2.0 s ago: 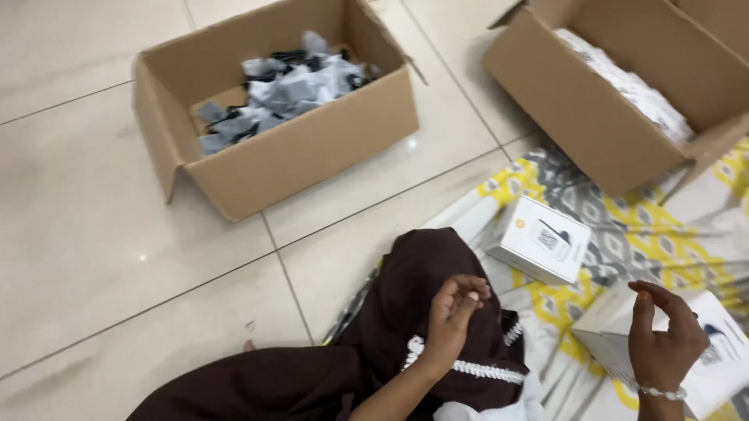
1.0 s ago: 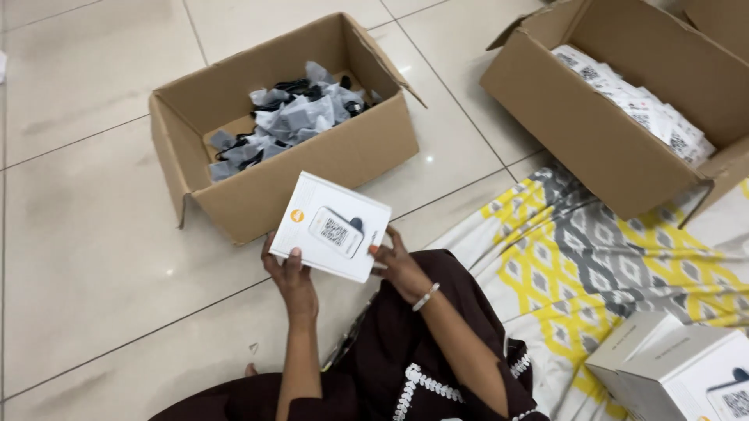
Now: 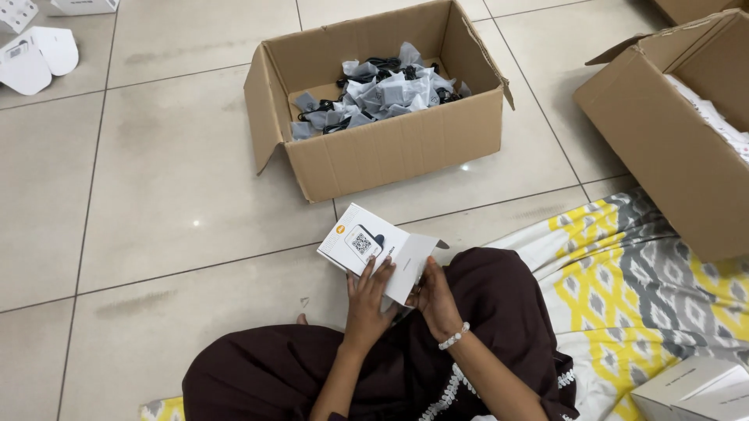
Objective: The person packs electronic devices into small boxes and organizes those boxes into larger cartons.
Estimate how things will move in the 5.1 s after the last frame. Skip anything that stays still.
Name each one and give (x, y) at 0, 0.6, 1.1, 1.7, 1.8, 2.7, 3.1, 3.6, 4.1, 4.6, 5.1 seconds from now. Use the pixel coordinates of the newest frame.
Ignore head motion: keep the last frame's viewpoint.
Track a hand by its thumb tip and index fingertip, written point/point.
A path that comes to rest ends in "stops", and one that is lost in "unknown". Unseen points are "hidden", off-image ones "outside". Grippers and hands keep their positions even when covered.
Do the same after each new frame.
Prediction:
white product box with QR picture: (369, 249) (364, 253) (353, 248) (352, 253) (352, 252) (365, 251) (357, 251) stops
wrapped charger with black cable: hidden hidden hidden hidden hidden (373, 255) (358, 267) (355, 271) (369, 277) (427, 94) hidden
left hand: (398, 310)/(393, 266) (389, 304)/(362, 266) (292, 202)/(261, 194) (368, 281)/(363, 248) (365, 278)/(363, 242) (350, 262)/(339, 226) (333, 270)/(333, 234) (334, 271)/(329, 236) (333, 272)/(333, 236) (352, 278)/(336, 242) (359, 282)/(354, 263)
right hand: (432, 259)/(405, 265) (391, 295)/(380, 270) (388, 296)/(378, 278) (391, 300)/(385, 289) (390, 297)/(383, 288) (393, 296)/(388, 285) (354, 265)/(365, 254) (361, 263)/(359, 252) (382, 284)/(381, 274) (466, 87)/(443, 95) (389, 272)/(371, 237)

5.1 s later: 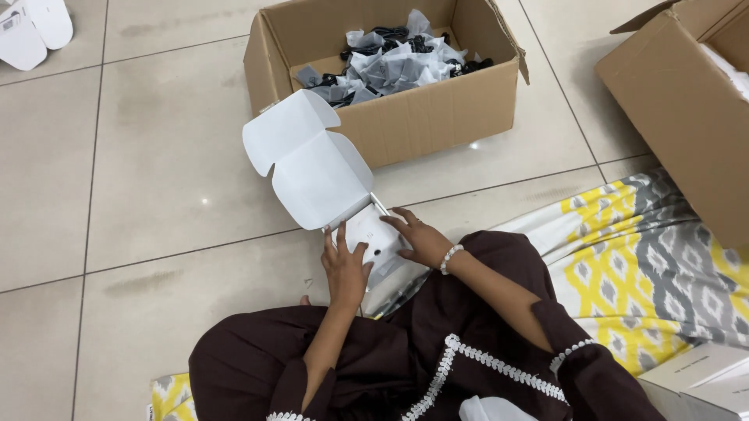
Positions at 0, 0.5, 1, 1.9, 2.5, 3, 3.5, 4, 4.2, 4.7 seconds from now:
white product box with QR picture: (367, 234) (365, 224) (364, 240) (378, 255) (374, 236) (383, 254) (400, 243) (395, 247) (395, 243) (387, 240)
left hand: (370, 266)/(364, 246) (375, 260)/(353, 211) (318, 193)/(318, 201) (361, 281)/(330, 261) (364, 304)/(352, 254) (364, 274)/(338, 252) (372, 266)/(359, 241) (367, 266)/(352, 248) (383, 262)/(352, 242) (364, 263)/(344, 241)
right hand: (401, 256)/(382, 220) (390, 247)/(394, 190) (373, 178)/(377, 170) (400, 265)/(414, 219) (416, 290)/(393, 239) (408, 246)/(414, 213) (440, 229)/(440, 222) (434, 236)/(438, 229) (427, 245)/(432, 222) (414, 264)/(419, 208)

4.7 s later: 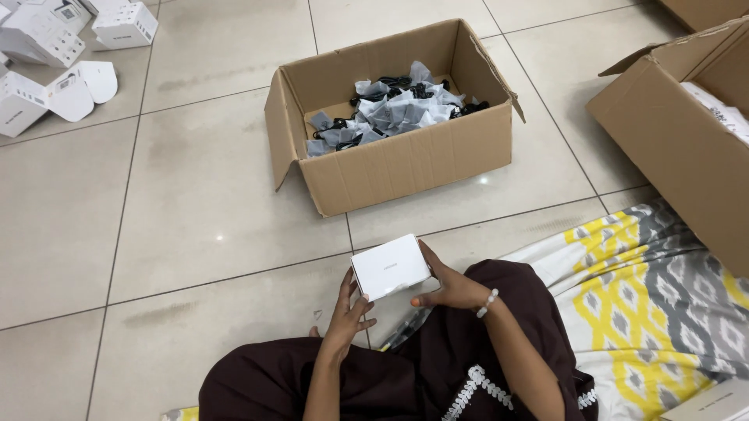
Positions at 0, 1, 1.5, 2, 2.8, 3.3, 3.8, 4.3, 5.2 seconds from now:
white product box with QR picture: (390, 269) (392, 250) (251, 281) hidden hidden hidden hidden hidden hidden
white product box with QR picture: hidden hidden hidden hidden outside outside outside (709, 306) (378, 251)
white product box with QR picture: hidden hidden hidden hidden outside outside (727, 365) (625, 263) (668, 292)
white product box with QR picture: hidden hidden hidden hidden (738, 369) outside hidden hidden (658, 348)
left hand: (367, 290)/(349, 270) (385, 275)/(355, 258) (343, 372)/(336, 357) (341, 398)/(337, 379) outside/(736, 388) outside (723, 388)/(689, 375) (640, 290)/(600, 284) (376, 274)/(355, 237)
right hand: (415, 292)/(419, 238) (412, 245)/(423, 228) (284, 285)/(299, 261) (296, 413)/(283, 399) outside outside outside outside/(738, 311) (402, 271)/(411, 267)

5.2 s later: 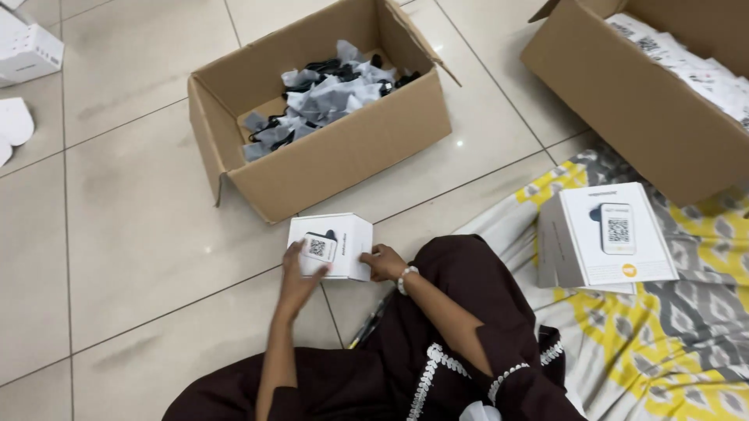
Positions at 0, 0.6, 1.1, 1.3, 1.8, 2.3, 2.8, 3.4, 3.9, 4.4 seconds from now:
white product box with QR picture: (330, 246) (313, 251) (337, 263) (342, 266) (341, 264) (328, 250) (329, 252) (330, 251) (331, 252) (333, 242)
left hand: (331, 269)/(304, 237) (346, 274)/(296, 247) (351, 305)/(315, 252) (368, 334)/(341, 264) (339, 290)/(336, 265) (261, 238)/(211, 250) (342, 273)/(337, 239) (339, 278)/(340, 266) (354, 290)/(338, 260) (331, 268)/(314, 233)
right hand: (358, 260)/(370, 252) (351, 246)/(356, 252) (362, 271)/(380, 271) (382, 271)/(383, 272) (373, 288)/(369, 284) (371, 294)/(365, 292) (366, 293)/(362, 291) stops

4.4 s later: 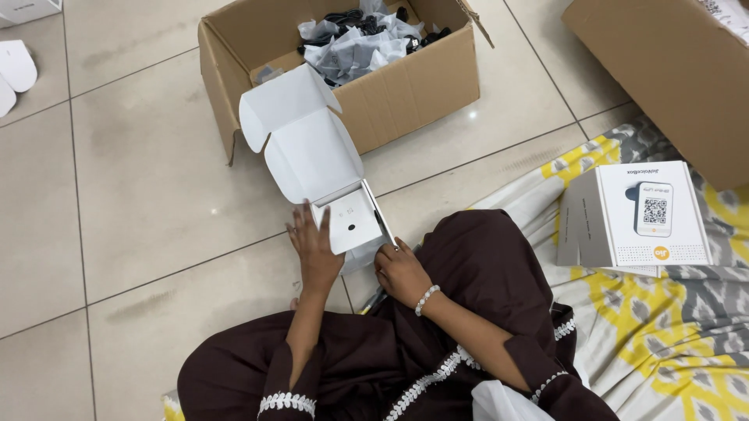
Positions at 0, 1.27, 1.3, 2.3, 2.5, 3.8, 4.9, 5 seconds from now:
white product box with QR picture: (349, 216) (348, 212) (347, 212) (350, 202) (348, 206) (350, 234) (353, 241) (350, 243)
wrapped charger with black cable: hidden (384, 222) (384, 222) (366, 36) stops
left hand: (345, 243)/(329, 205) (328, 237)/(326, 223) (328, 236)/(326, 223) (361, 239)/(340, 205) (350, 238)/(337, 208) (303, 189)/(306, 198) (346, 251)/(325, 237) (350, 267)/(302, 239)
right hand: (378, 273)/(379, 267) (357, 236)/(351, 225) (358, 239)/(353, 229) (389, 231)/(376, 180) (401, 226)/(378, 184) (355, 165)/(362, 156) (388, 243)/(388, 218) (390, 261)/(397, 201)

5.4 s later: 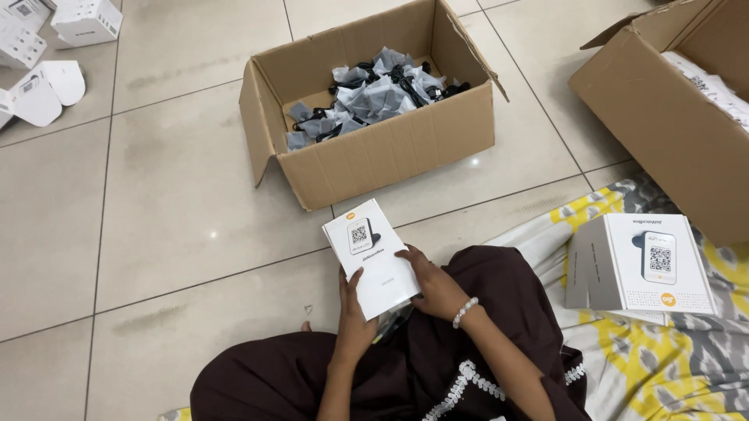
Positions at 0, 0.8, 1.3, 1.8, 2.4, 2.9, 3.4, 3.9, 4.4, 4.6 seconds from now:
white product box with QR picture: (370, 258) (366, 254) (371, 268) (367, 257) (358, 260) (388, 236) outside hidden hidden hidden
white product box with QR picture: hidden hidden (688, 263) (688, 263) (688, 263) (688, 263) (688, 263) (688, 263) (665, 240) (388, 241)
left hand: (383, 305)/(359, 265) (356, 298)/(345, 273) (335, 285)/(330, 253) (342, 271)/(336, 259) (345, 270)/(309, 263) (380, 275)/(362, 258) (316, 391)/(310, 377) (527, 290)/(517, 266) (568, 275)/(521, 228) (349, 252)/(339, 237)
right hand: (413, 297)/(395, 248) (408, 277)/(395, 251) (407, 265)/(395, 233) (395, 256)/(394, 224) (389, 244)/(411, 231) (405, 222)/(426, 215) (145, 374)/(140, 328) (683, 303)/(668, 282) (708, 233)/(674, 212) (429, 248)/(433, 231)

